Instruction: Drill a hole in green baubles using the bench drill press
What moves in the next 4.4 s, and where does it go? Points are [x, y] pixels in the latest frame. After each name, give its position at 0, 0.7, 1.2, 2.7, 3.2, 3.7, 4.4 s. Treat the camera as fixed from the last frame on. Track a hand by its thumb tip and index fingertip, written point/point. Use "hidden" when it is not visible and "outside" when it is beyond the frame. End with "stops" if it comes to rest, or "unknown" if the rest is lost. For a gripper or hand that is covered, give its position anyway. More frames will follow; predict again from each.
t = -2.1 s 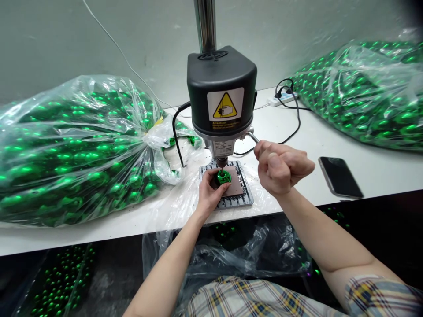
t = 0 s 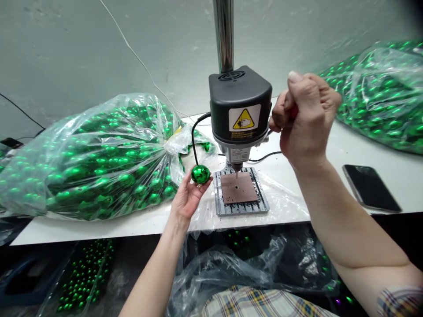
shiny green bauble: [200, 174] [241, 182] [241, 181] [239, 184] [225, 272] hidden hidden
left hand: [193, 169]/[198, 168] [241, 191]/[236, 175] [244, 187]/[235, 175] [242, 189]/[231, 180] [194, 162]/[197, 159] unknown
right hand: [291, 70]/[294, 111] [307, 57]/[298, 107] [299, 67]/[298, 111] [285, 57]/[294, 104] [283, 65]/[291, 107] [288, 59]/[292, 105] [301, 53]/[293, 103]

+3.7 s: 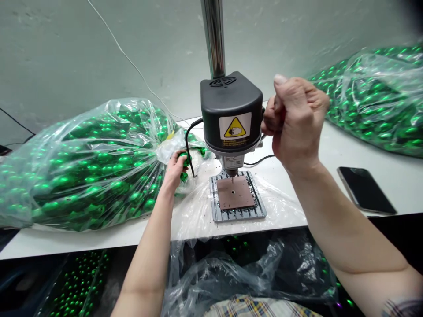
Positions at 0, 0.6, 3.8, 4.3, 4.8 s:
drill press feed lever with red knob: [276, 119] [279, 122] hidden hidden [287, 112]
right hand: [279, 67]/[284, 113] [291, 61]/[286, 109] unknown

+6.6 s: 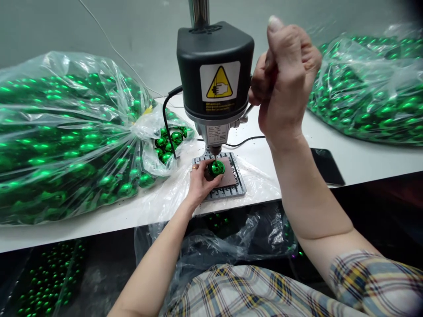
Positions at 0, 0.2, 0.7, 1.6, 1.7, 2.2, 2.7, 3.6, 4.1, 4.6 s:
drill press feed lever with red knob: [263, 86] [263, 86] [264, 87] [257, 138] [257, 138] [264, 105] [257, 133] [265, 87] stops
shiny green bauble: [216, 168] [218, 169] [216, 169] [217, 169] [217, 169] [216, 170] [216, 169] [216, 243] hidden hidden
left hand: [220, 177]/[214, 162] [225, 175]/[216, 161] [223, 176]/[215, 160] [223, 176]/[214, 160] [223, 176]/[214, 160] [223, 176]/[214, 160] [223, 176]/[215, 161] [194, 192]/[190, 182] unknown
right hand: [269, 10]/[278, 71] [274, 19]/[279, 69] [278, 16]/[280, 67] [262, 147]/[271, 162] [262, 144]/[274, 160] [268, 52]/[282, 104] [269, 129]/[277, 154] [276, 23]/[274, 80] [274, 31]/[272, 81] [273, 31]/[274, 82]

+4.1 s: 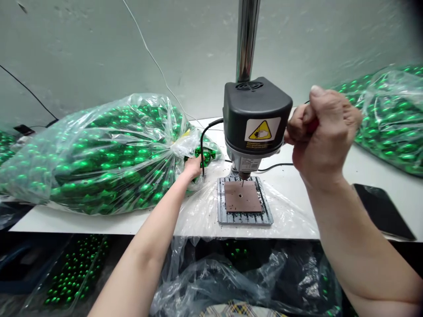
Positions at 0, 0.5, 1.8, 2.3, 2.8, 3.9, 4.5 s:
drill press feed lever with red knob: [306, 129] [305, 130] [307, 131] [305, 130] [301, 144] [302, 131] [303, 131]
shiny green bauble: hidden [192, 163] [239, 187] [243, 190] [243, 192] [243, 192] [233, 203]
right hand: [315, 91]/[312, 126] [314, 91]/[314, 126] [361, 64]/[316, 122] [350, 69]/[316, 122] [313, 106]/[324, 142] [316, 90]/[320, 123] [315, 90]/[318, 125]

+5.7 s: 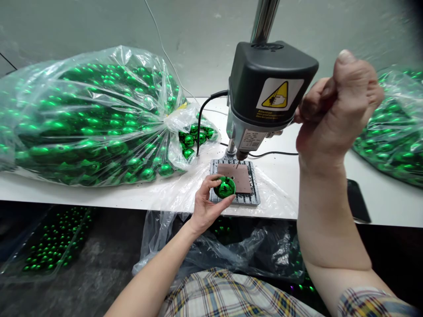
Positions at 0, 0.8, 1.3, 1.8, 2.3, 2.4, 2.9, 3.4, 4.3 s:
drill press feed lever with red knob: [312, 107] [311, 105] [317, 105] [317, 102] [319, 104] [318, 104] [315, 87] [314, 87] [310, 132]
shiny green bauble: [225, 188] [221, 239] hidden hidden hidden hidden hidden hidden hidden
shiny green bauble: hidden hidden [191, 153] [209, 170] [219, 171] [220, 169] [227, 166] [235, 173] [234, 174]
left hand: [233, 198]/[221, 185] [230, 255]/[232, 238] [193, 156]/[193, 148] [205, 161]/[206, 164] [221, 165]/[213, 164] [225, 166]/[213, 163] [232, 166]/[218, 163] [240, 180]/[234, 164] [240, 181]/[234, 165]
right hand: [347, 56]/[330, 100] [340, 63]/[325, 104] [345, 57]/[330, 102] [349, 50]/[332, 101] [352, 46]/[331, 100] [350, 47]/[332, 99] outside/[318, 73] [357, 13]/[320, 73] [338, 102]/[318, 147]

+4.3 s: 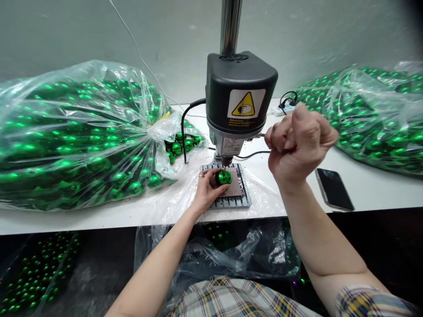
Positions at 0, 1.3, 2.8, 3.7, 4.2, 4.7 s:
drill press feed lever with red knob: [281, 137] [287, 110] [288, 107] [289, 108] [280, 137] [273, 150]
shiny green bauble: [223, 179] [218, 199] hidden hidden hidden hidden
shiny green bauble: hidden hidden [214, 180] [223, 178] stops
left hand: [230, 185]/[222, 171] [225, 205]/[219, 191] [219, 186]/[212, 171] [229, 186]/[223, 169] stops
right hand: [299, 109]/[291, 150] [303, 59]/[292, 103] [325, 46]/[298, 104] [339, 43]/[299, 104] [304, 116]/[291, 156] [283, 153]/[285, 174]

